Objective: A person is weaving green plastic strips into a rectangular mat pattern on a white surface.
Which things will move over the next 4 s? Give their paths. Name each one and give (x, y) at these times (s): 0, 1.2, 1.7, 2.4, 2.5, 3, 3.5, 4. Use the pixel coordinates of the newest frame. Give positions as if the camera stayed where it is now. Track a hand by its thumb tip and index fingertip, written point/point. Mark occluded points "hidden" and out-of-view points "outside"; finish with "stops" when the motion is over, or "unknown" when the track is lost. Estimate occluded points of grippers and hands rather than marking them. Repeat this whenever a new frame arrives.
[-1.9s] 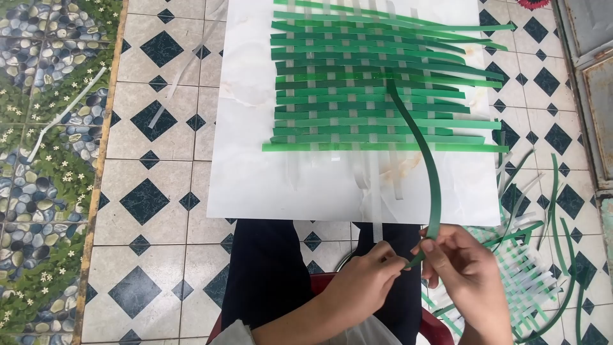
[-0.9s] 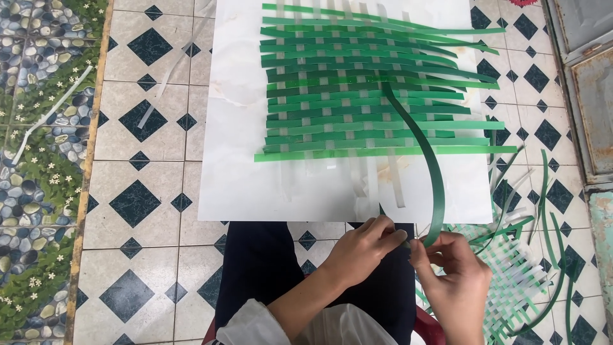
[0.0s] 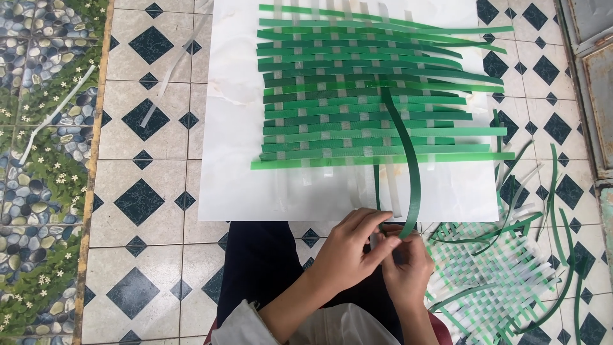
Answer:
dark green plastic strip: (415, 201) (350, 211) (356, 221) (432, 208) (416, 217) (488, 230) (554, 293) (529, 195)
left hand: (397, 240)/(390, 215) (380, 230)/(388, 229) (321, 277)/(324, 283) (363, 129)/(367, 114) (364, 123)/(365, 94) (361, 121)/(364, 94) (373, 130)/(357, 91) (355, 122)/(350, 97)
right hand: (381, 239)/(393, 242) (409, 192)/(421, 187) (354, 240)/(338, 258) (441, 234)/(431, 246) (426, 248)/(415, 254) (494, 308)/(485, 305) (586, 296)/(597, 282) (549, 272)/(533, 305)

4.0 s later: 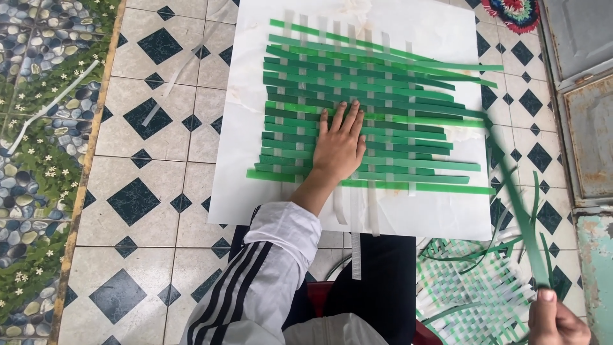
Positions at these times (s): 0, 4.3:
dark green plastic strip: (522, 216) (426, 246)
right hand: (539, 288)/(523, 320) (461, 314)/outside

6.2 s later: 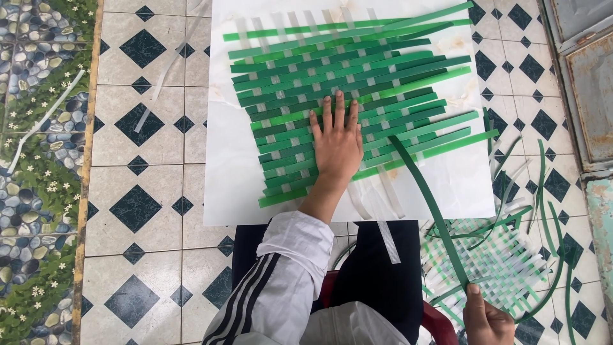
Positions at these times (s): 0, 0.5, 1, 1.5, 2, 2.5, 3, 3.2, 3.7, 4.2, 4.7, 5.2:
dark green plastic strip: (436, 213) (429, 219) (426, 222) (430, 221) (432, 219) (436, 212) (435, 211) (430, 221) (431, 215) (420, 219) (421, 216) (426, 216)

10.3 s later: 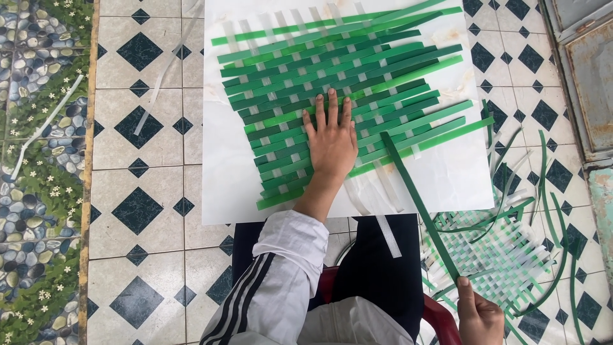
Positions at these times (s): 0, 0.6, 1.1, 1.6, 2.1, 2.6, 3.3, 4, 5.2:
dark green plastic strip: (421, 211) (442, 202) (465, 183) (435, 196) (416, 193) (411, 177) (403, 159) (380, 96) hidden
right hand: (460, 278)/(473, 326) (479, 269)/(484, 314) (512, 242)/(512, 291) (471, 255)/(481, 300) (439, 235)/(450, 274) (426, 195)/(416, 224) (424, 185)/(414, 207) (404, 165)/(397, 178) unknown

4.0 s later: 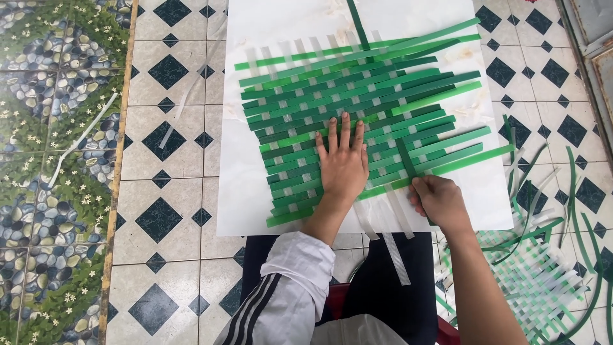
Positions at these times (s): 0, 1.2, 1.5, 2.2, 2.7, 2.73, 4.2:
dark green plastic strip: (393, 115) hidden hidden (394, 94) (401, 90) (400, 89) (357, 229)
green and white woven mat: (347, 127) (347, 127) (349, 121) (354, 113) stops
left hand: (363, 146)/(362, 124) (363, 144)/(362, 122) (363, 141)/(361, 119) (362, 163)/(356, 131) (360, 160)/(356, 129) (360, 161)/(356, 129) (309, 199)/(317, 186)

